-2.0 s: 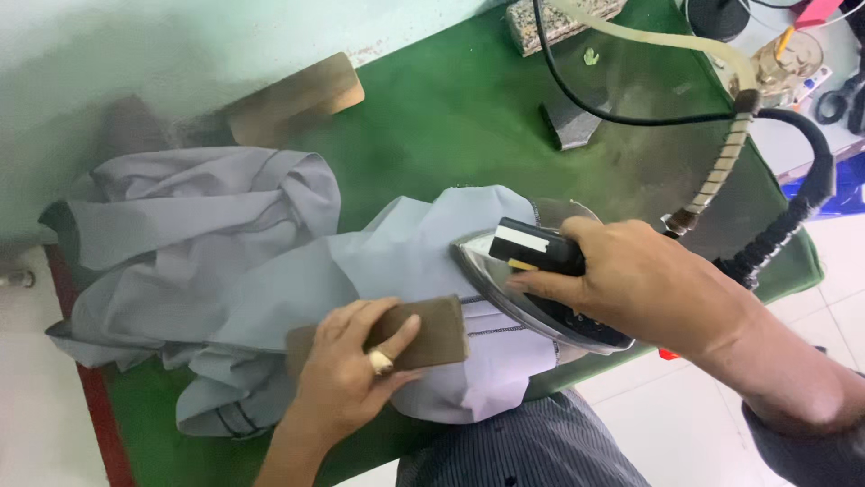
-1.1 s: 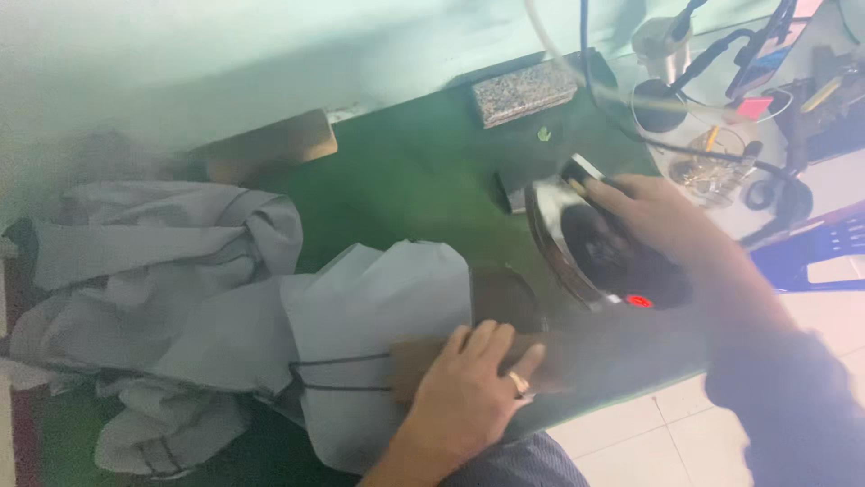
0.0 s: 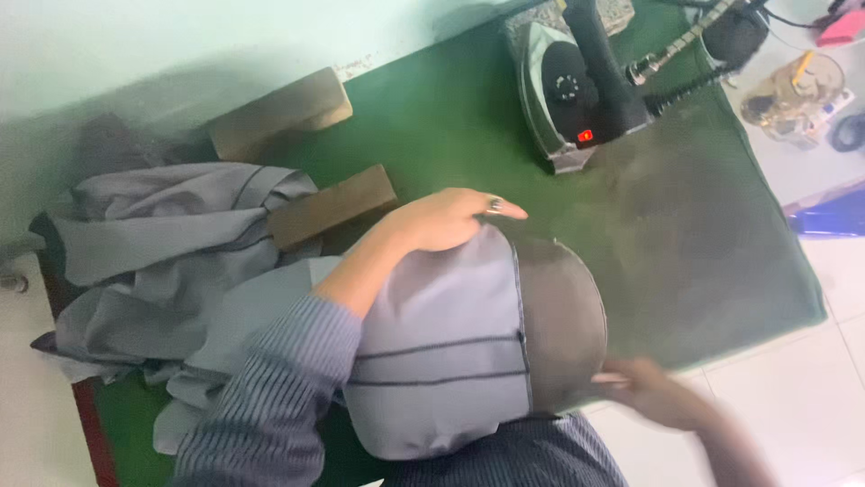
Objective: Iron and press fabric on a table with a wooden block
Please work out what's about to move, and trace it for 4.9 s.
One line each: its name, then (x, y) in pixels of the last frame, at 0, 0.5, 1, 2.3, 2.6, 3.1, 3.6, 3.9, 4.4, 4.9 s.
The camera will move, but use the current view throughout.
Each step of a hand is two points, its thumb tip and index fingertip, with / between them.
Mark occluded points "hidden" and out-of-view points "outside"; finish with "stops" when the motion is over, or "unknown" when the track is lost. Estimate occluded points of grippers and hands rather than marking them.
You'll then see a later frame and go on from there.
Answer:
steam iron with black handle: (578, 92) (578, 92) (578, 92) (578, 92) (578, 92) (578, 92) (578, 92) (578, 92) (578, 92) (647, 183)
gray garment with dark seams: (406, 345) (386, 369) outside (437, 460) outside (445, 425) (440, 450) (443, 426) (421, 418) (421, 418)
left hand: (457, 227)/(515, 224) (306, 226)/(337, 204) unknown
right hand: (593, 396)/(574, 381) (480, 486)/(485, 480) (675, 485)/(663, 453) (674, 359)/(673, 366) (610, 398)/(609, 404) (609, 306)/(613, 311) (607, 332)/(593, 299) (547, 428)/(531, 344) (595, 88)/(628, 60) (641, 160)/(688, 185)

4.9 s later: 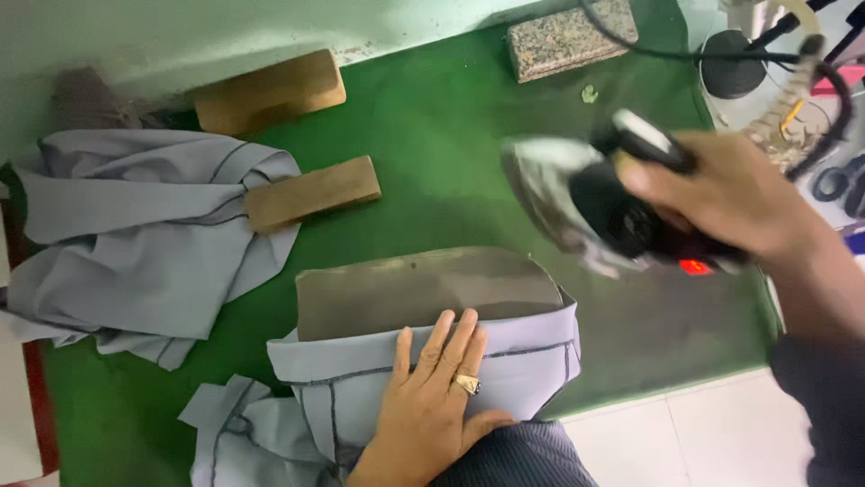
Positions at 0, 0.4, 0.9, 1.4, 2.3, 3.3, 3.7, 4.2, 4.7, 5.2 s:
steam iron with black handle: (629, 203) (609, 343) (512, 337) (418, 340) (658, 356) (468, 336) (384, 338) (527, 326) (572, 308) (614, 296)
wooden pressing block: (312, 193) (312, 193) (312, 193) (312, 193) (312, 193) (312, 193) (312, 193) (316, 186) (361, 364) (406, 343)
gray garment with dark seams: (378, 392) (378, 392) (378, 392) (378, 392) (378, 392) (401, 392) (416, 387) stops
left hand: (518, 423)/(483, 335) (496, 445)/(457, 348) (371, 432)/(334, 349) outside/(318, 467) (423, 435)/(396, 351) (283, 345)/(271, 359) (279, 247)/(270, 229) (312, 240)/(309, 187) (387, 409)/(405, 369) (410, 402)/(437, 352)
right hand: (620, 179)/(664, 210) (576, 400)/(655, 392) (456, 413)/(532, 387) (303, 442)/(395, 401) (645, 396)/(690, 382) (390, 427)/(468, 392) (271, 430)/(365, 394) (452, 329)/(527, 360) (532, 289)/(600, 316) (596, 277)/(653, 306)

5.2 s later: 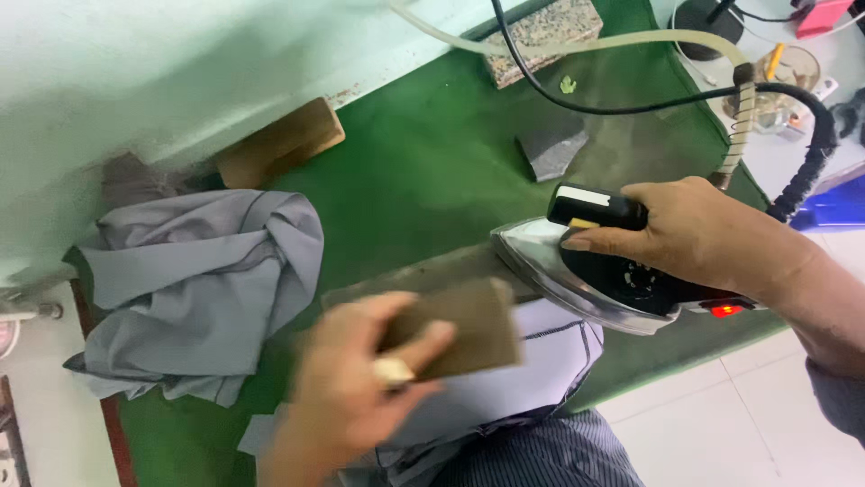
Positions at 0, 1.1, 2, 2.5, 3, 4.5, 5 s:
steam iron with black handle: (611, 266) (619, 230) (536, 113) stops
wooden pressing block: (416, 338) (467, 340) (311, 283) (312, 296) stops
gray garment with dark seams: (466, 399) (466, 399) (466, 399) (455, 391) (495, 367) (420, 408) (420, 408)
left hand: (426, 390)/(438, 336) (490, 371)/(518, 338) (324, 302)/(312, 269) (312, 399)/(320, 381) (328, 389)/(331, 377) (288, 406)/(285, 384) (305, 354)/(326, 332)
right hand: (571, 246)/(633, 264) (564, 190)/(620, 212) (479, 151)/(487, 134) (477, 381)/(485, 375) (647, 283)/(653, 292) (556, 296)/(554, 269) (571, 269)/(559, 211)

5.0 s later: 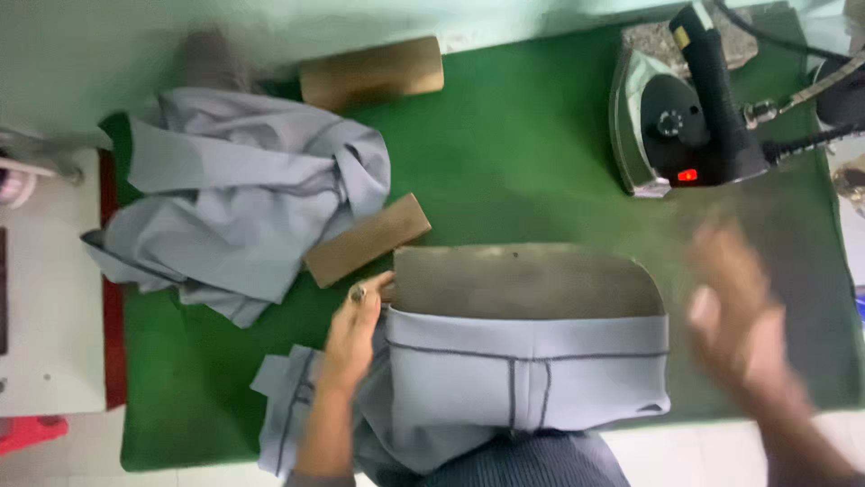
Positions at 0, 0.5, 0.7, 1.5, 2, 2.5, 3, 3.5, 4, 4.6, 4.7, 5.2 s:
steam iron with black handle: (681, 122) (681, 122) (688, 201) (447, 311) (448, 345) (610, 363) (678, 356) (738, 328) (766, 222) (690, 94) (689, 91) (683, 119)
wooden pressing block: (368, 241) (368, 241) (368, 241) (368, 241) (368, 241) (368, 241) (370, 226) (329, 204) (621, 343) (359, 231) (385, 230) (370, 240)
left hand: (373, 298)/(390, 280) (454, 358)/(429, 290) (449, 362)/(421, 286) (255, 310)/(281, 313) outside/(603, 460) (438, 349)/(405, 274) (354, 265)/(336, 225) (353, 266)/(332, 218) (643, 383)/(682, 358) (370, 271)/(355, 226) (379, 273)/(388, 231) (373, 313)/(376, 317)
right hand: (684, 296)/(699, 232) (657, 77)/(704, 111) (673, 190)/(712, 173) (319, 394)/(401, 357) (340, 409)/(413, 376) (553, 369)/(602, 368) (636, 338)/(689, 363) (722, 271)/(769, 303) (746, 155)/(788, 196) (668, 15)/(709, 28) (649, 64)/(705, 13) (594, 402)/(609, 397)

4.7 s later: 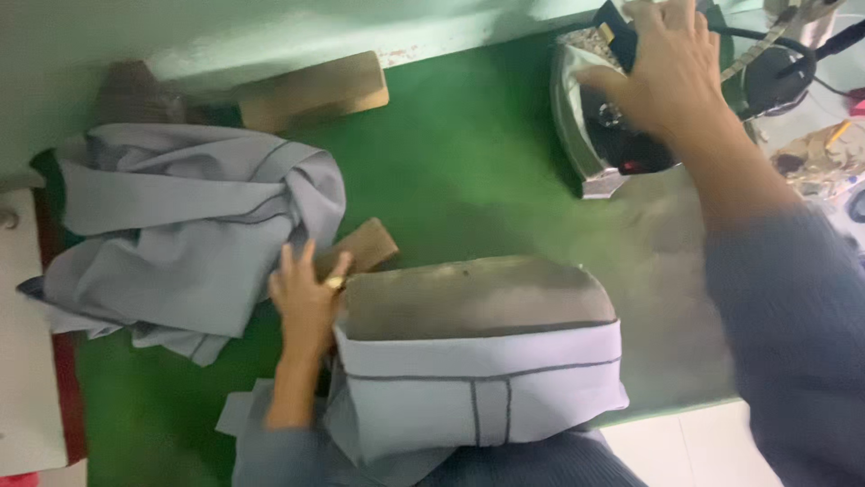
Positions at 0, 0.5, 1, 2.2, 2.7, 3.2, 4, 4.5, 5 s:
steam iron with black handle: (615, 111) (611, 139) (611, 139) (610, 115) (590, 339) (400, 380) (469, 392) (544, 393) (510, 390)
wooden pressing block: (345, 257) (329, 269) (329, 269) (329, 269) (329, 269) (329, 269) (329, 269) (339, 254) (226, 293)
gray garment with dark seams: (453, 392) (428, 407) (448, 391) stops
left hand: (339, 303)/(343, 262) (332, 348)/(337, 351) (330, 370)/(312, 378) (409, 387)/(367, 322) (416, 396)/(382, 339) (319, 442)/(296, 399) (357, 451)/(318, 392) (324, 295)/(317, 261) (224, 318)/(246, 303)
right hand: (572, 91)/(619, 40) (545, 426)/(560, 419) (635, 363)/(637, 347) (589, 80)/(625, 94) (573, 375)/(626, 346) (282, 443)/(373, 412) (379, 430)/(464, 394) (485, 385)/(570, 393) (431, 436)/(503, 424)

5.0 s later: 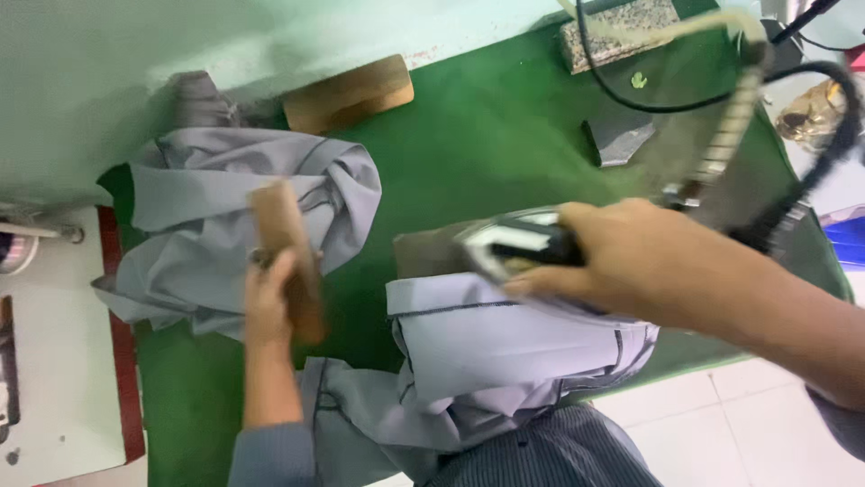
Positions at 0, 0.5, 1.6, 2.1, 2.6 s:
steam iron with black handle: (568, 264) (585, 269) (802, 226) (665, 67) (636, 59)
wooden pressing block: (289, 264) (421, 229) (554, 241) (425, 265) (373, 227)
left hand: (300, 264)/(314, 256) (419, 287)/(408, 221) (615, 276)/(639, 210) (479, 281)/(467, 221) (403, 229)/(375, 197)
right hand: (505, 298)/(565, 292) (539, 318)/(588, 296) (775, 179)/(815, 204) outside/(680, 27) (634, 25)/outside

